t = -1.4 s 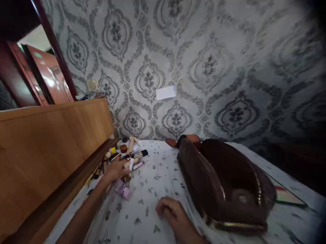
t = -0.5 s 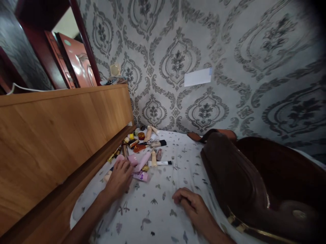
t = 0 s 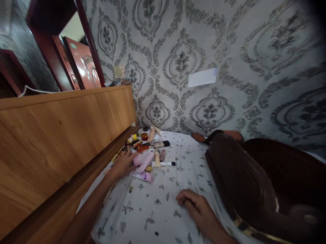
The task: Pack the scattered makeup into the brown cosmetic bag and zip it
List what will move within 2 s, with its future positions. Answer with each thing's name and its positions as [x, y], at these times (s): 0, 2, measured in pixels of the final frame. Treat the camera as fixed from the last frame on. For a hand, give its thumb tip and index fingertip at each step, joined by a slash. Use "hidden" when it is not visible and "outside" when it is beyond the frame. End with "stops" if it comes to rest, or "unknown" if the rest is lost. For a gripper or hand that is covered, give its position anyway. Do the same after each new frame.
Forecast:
left hand: [133, 167]/[138, 155] [168, 136]/[165, 134]
right hand: [184, 202]/[179, 205] [212, 135]/[207, 139]

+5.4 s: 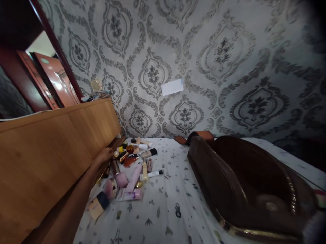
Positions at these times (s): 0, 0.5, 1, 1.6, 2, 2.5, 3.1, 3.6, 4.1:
left hand: [114, 153]/[112, 155] [118, 159]/[115, 159] [124, 165]/[128, 156] [133, 164]/[129, 165] [140, 152]/[139, 146] [133, 150]/[131, 147] [127, 152]/[125, 148] unknown

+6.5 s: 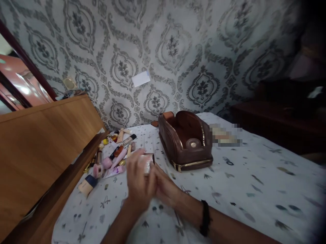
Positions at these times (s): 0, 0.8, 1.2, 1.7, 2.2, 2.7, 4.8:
square glitter compact with gold rim: [148, 165] [155, 153] [171, 143] [178, 138] [164, 114] [176, 115] hidden
left hand: [154, 172]/[152, 156] [146, 147]/[143, 145] [166, 144]/[157, 136] [174, 137]/[162, 132] [163, 114]/[153, 116] [171, 122]/[163, 111] [174, 139]/[177, 132]
right hand: [149, 160]/[145, 163] [163, 156]/[157, 149] [185, 147]/[179, 140] [194, 140]/[191, 131] [184, 151]/[179, 139] [188, 120]/[181, 125] unknown

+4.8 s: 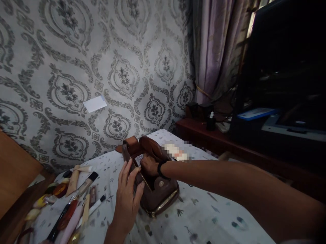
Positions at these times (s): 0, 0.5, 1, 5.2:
left hand: [139, 181]/[141, 170] [138, 181]/[141, 169] [138, 181]/[140, 170] outside/[78, 240]

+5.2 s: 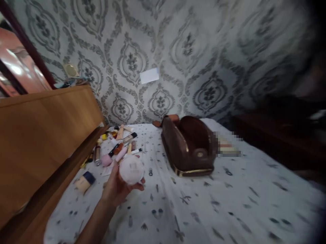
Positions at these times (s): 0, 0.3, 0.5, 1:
round pink powder jar with rose-gold band: [131, 169] [143, 167] [156, 172] [163, 174]
left hand: [118, 157]/[137, 156] [150, 175]/[140, 155] [156, 180]/[156, 157] [169, 182]/[161, 159]

